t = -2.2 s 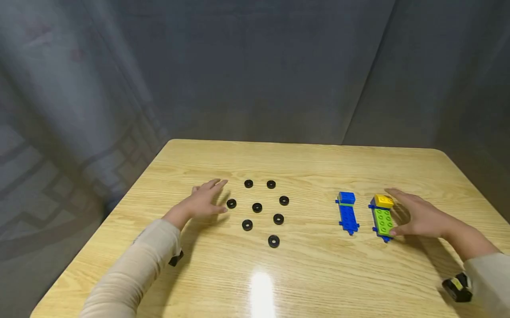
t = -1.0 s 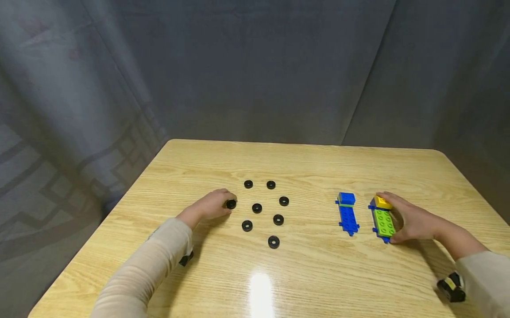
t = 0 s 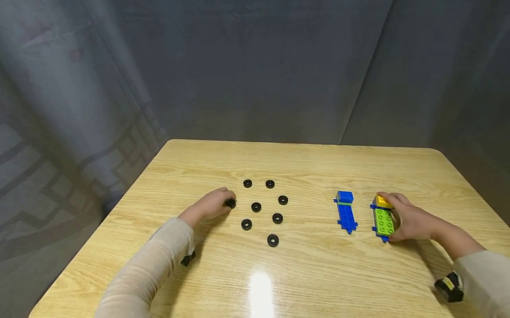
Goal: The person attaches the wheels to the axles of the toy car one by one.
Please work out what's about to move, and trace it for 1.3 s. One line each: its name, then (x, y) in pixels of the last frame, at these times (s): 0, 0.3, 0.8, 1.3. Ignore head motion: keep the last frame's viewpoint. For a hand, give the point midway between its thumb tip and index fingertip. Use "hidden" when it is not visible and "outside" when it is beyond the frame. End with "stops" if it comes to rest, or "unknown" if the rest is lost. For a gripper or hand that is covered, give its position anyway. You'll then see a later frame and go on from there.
green, yellow and blue toy car: (383, 217) (383, 216) (378, 211) (373, 209)
right hand: (388, 218) (389, 216) (385, 211) (380, 209)

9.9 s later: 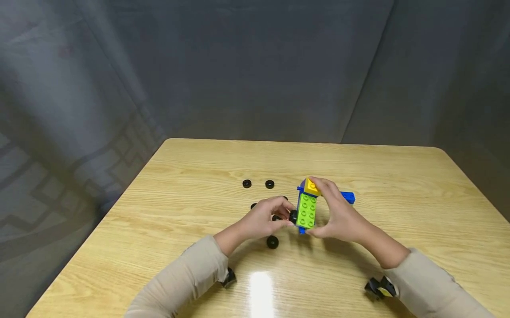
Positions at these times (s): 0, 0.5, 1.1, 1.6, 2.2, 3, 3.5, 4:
green, yellow and blue toy car: (308, 206) (309, 209) (312, 210) (314, 211) (315, 210) (319, 211) (318, 214) (316, 215)
black toy wheel: (293, 216) (295, 219) (297, 220) (300, 221) (301, 220) (304, 221) (303, 224) (303, 226)
black toy wheel: (273, 242) (273, 242) (273, 242) (273, 242) (272, 242) (274, 241) (279, 231) (282, 224)
left hand: (298, 220) (294, 224) (284, 237) (281, 242) (280, 247) (281, 248) (284, 237) (288, 229)

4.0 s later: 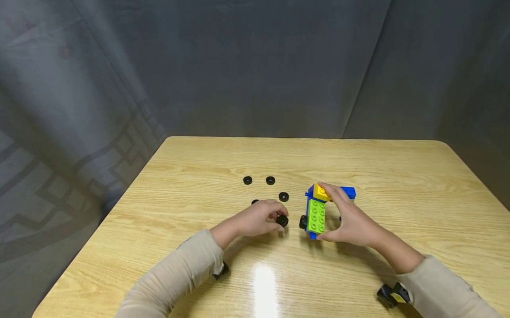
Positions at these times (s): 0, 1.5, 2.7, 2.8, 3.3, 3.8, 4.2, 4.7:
green, yellow and blue toy car: (316, 211) (304, 218) (301, 222) (301, 222) (301, 220) (300, 220) (300, 220) (299, 214)
black toy wheel: (303, 222) (292, 230) (288, 235) (288, 235) (287, 232) (286, 233) (288, 234) (290, 230)
black toy wheel: (282, 220) (286, 203) (286, 204) (287, 204) (288, 198) (289, 200) (289, 200) (285, 197)
left hand: (289, 225) (292, 205) (293, 206) (293, 206) (294, 203) (295, 204) (295, 200) (292, 197)
right hand: (321, 211) (308, 219) (304, 222) (304, 222) (306, 221) (304, 221) (306, 221) (309, 214)

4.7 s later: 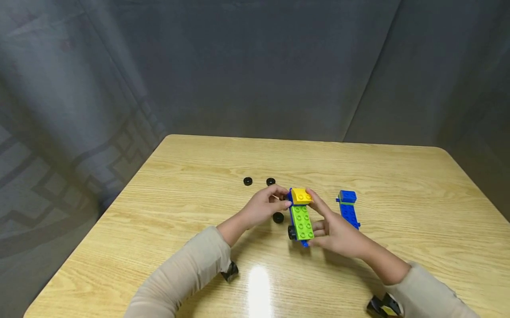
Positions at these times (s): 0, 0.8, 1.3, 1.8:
black toy wheel: (292, 232) (299, 232) (305, 229) (311, 229)
left hand: (293, 200) (293, 201) (286, 202) (267, 203)

